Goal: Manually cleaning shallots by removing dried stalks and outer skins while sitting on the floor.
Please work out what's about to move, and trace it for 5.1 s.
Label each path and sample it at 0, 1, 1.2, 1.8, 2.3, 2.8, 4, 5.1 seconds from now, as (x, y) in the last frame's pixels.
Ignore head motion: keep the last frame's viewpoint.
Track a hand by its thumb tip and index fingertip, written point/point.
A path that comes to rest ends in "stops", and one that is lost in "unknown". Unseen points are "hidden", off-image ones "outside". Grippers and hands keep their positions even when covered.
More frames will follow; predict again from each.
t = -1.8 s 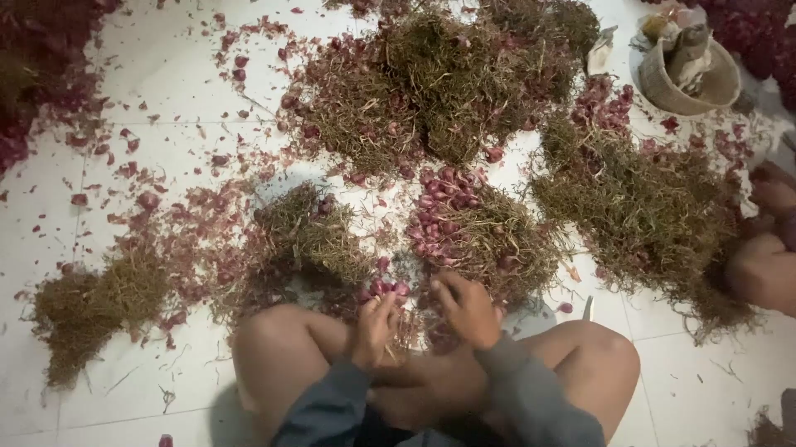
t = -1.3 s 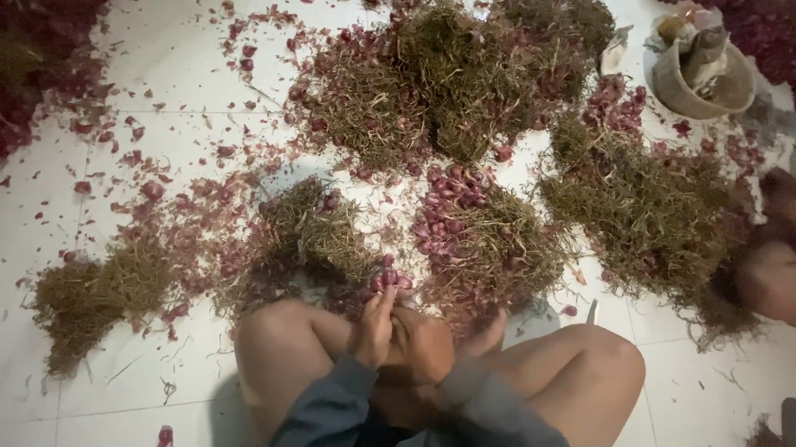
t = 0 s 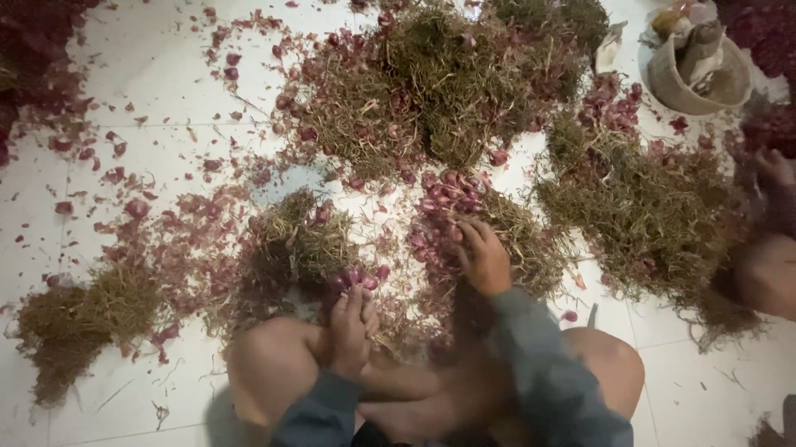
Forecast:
bunch of red shallots with dried stalks: (357, 281) (368, 295) (371, 294) (375, 292) (376, 293) (378, 295) (363, 290) (334, 289)
left hand: (350, 288)/(369, 298) (370, 297)/(385, 311) (370, 297)/(385, 312) (377, 298)/(391, 312) (377, 297)/(392, 311) (383, 306)/(388, 326) (371, 300)/(371, 314) (351, 293)/(355, 312)
right hand: (455, 245)/(461, 221) (476, 283)/(470, 274) (458, 289)/(456, 283) (439, 295)/(436, 278) (441, 296)/(442, 269) (398, 337)/(389, 337) (393, 313)/(394, 310) (517, 302)/(519, 289)

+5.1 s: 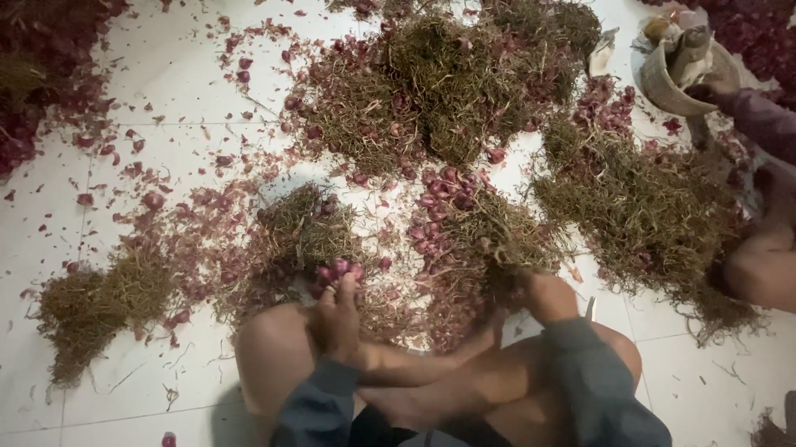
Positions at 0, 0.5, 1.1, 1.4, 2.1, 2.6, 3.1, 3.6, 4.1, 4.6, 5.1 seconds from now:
bunch of red shallots with dried stalks: (338, 274) (362, 282) (378, 279) (377, 275) (381, 278) (336, 262) (361, 267) (381, 277) (380, 276) (394, 282) (390, 283)
left hand: (353, 278)/(358, 297) (383, 286)/(385, 302) (389, 284)/(398, 300) (386, 281)/(401, 290) (377, 289)/(391, 296) (328, 271)/(350, 273) (357, 275)/(375, 287) (380, 288)/(393, 298) (380, 287)/(393, 298) (392, 296)/(408, 304) (396, 298)/(409, 305)
right hand: (516, 295)/(517, 281) (383, 326)/(387, 298) (406, 276)/(401, 269) (394, 311)/(385, 285) (395, 322)/(386, 295) (494, 283)/(491, 278) (498, 261)/(501, 253) (436, 341)/(430, 328) (497, 304)/(501, 269) (407, 300)/(403, 293) (411, 291)/(406, 282)

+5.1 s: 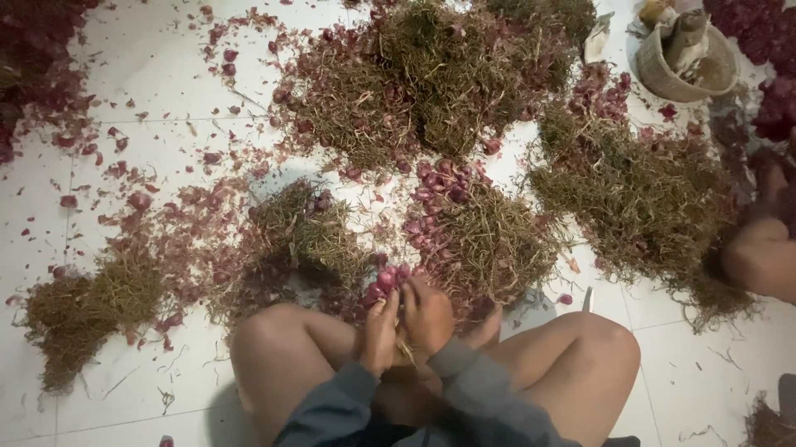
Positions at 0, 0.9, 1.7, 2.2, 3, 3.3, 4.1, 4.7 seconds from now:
bunch of red shallots with dried stalks: (387, 281) (343, 269) (297, 258) (329, 263) (380, 278) (355, 271) (365, 271) (367, 272)
left hand: (392, 295)/(406, 302) (341, 268)/(357, 279) (296, 267)/(313, 271) (333, 270)/(350, 278) (399, 294)/(410, 288) (365, 268)/(362, 290) (377, 285)/(382, 290) (397, 278)/(396, 287)
right hand: (408, 289)/(403, 279) (405, 314)/(399, 275) (472, 269)/(473, 267) (449, 318)/(451, 301) (408, 316)/(402, 284) (458, 310)/(450, 300) (381, 295)/(380, 288) (404, 286)/(396, 286)

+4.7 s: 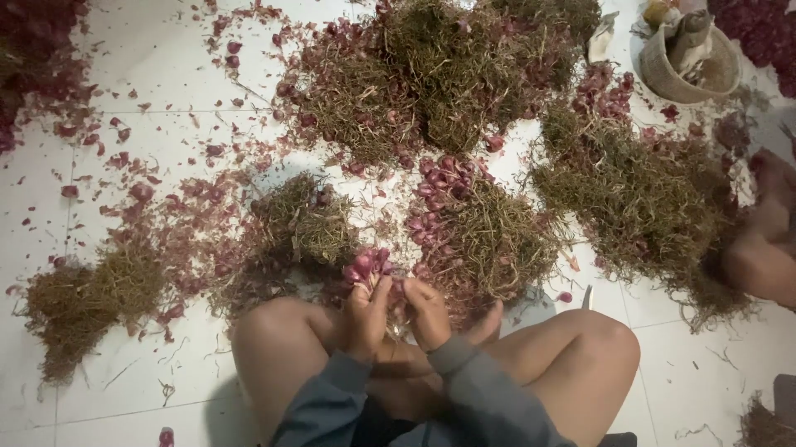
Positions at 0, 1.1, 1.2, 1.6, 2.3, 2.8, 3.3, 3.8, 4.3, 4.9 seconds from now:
bunch of red shallots with dried stalks: (369, 269) (387, 278) (387, 278) (383, 273) (364, 268) (354, 267) (367, 268) (372, 273) (374, 269) (388, 273)
left hand: (400, 276)/(398, 285) (413, 276)/(415, 295) (405, 274)/(405, 286) (406, 271)/(395, 300) (385, 265)/(386, 275) (365, 268)/(370, 279) (388, 274)/(387, 288) (380, 266)/(390, 275) (377, 276)/(382, 294) (389, 282)/(404, 292)
right hand: (405, 285)/(397, 284) (410, 274)/(408, 281) (412, 273)/(411, 274) (410, 279)/(408, 279) (457, 272)/(466, 273) (560, 268)/(557, 263) (394, 311)/(405, 261) (443, 286)/(435, 284) (397, 301)/(395, 293) (395, 330)/(389, 305)

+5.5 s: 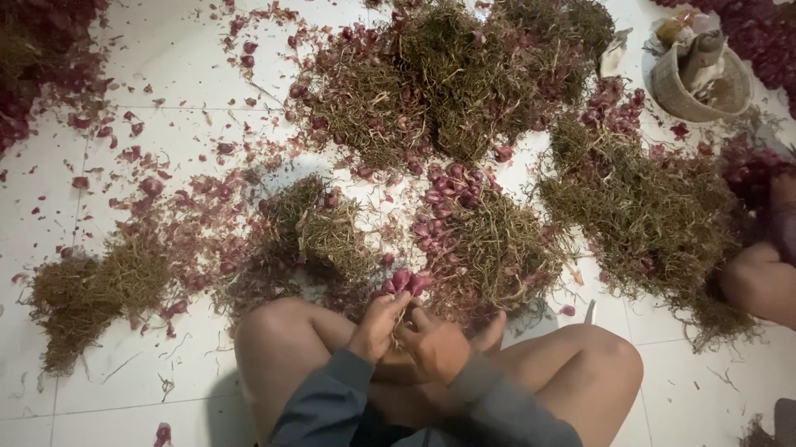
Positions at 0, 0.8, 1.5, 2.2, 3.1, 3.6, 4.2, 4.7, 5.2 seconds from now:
bunch of red shallots with dried stalks: (403, 286) (409, 289) (407, 287) (389, 266) (398, 284) (393, 275) (392, 284) (354, 263) (361, 260)
left hand: (405, 295)/(418, 301) (419, 298)/(419, 314) (412, 300)/(417, 311) (391, 279)/(401, 287) (419, 301)/(420, 304) (400, 289)/(408, 291) (418, 309)/(419, 299) (371, 280)/(371, 275) (371, 276)/(374, 284)
right hand: (405, 351)/(406, 331) (429, 285)/(425, 283) (452, 256)/(452, 265) (428, 188)/(430, 196) (427, 284)/(419, 279) (412, 299)/(409, 296) (420, 289)/(412, 285) (469, 240)/(470, 249) (433, 269)/(427, 258)

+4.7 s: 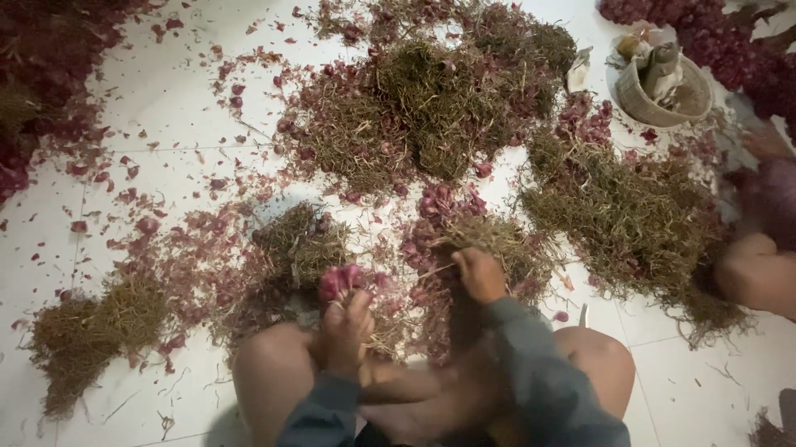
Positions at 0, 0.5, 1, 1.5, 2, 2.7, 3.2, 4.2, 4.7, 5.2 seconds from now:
bunch of red shallots with dried stalks: (345, 284) (352, 282) (366, 290) (344, 285) (347, 286) (374, 293) (376, 293) (358, 284) (362, 281) (377, 293)
left hand: (362, 300)/(362, 296) (362, 297)/(365, 304) (375, 302)/(373, 309) (346, 294)/(358, 294) (354, 295)/(361, 295) (381, 305)/(393, 310) (377, 302)/(397, 313) (356, 296)/(369, 304) (360, 291)/(375, 301) (386, 307)/(400, 304)
right hand: (458, 255)/(459, 264) (421, 286)/(415, 275) (399, 311)/(394, 314) (458, 302)/(457, 304) (448, 302)/(453, 272) (416, 284)/(412, 289) (387, 322)/(387, 321) (429, 211)/(420, 188) (434, 217)/(433, 202) (421, 287)/(415, 282)

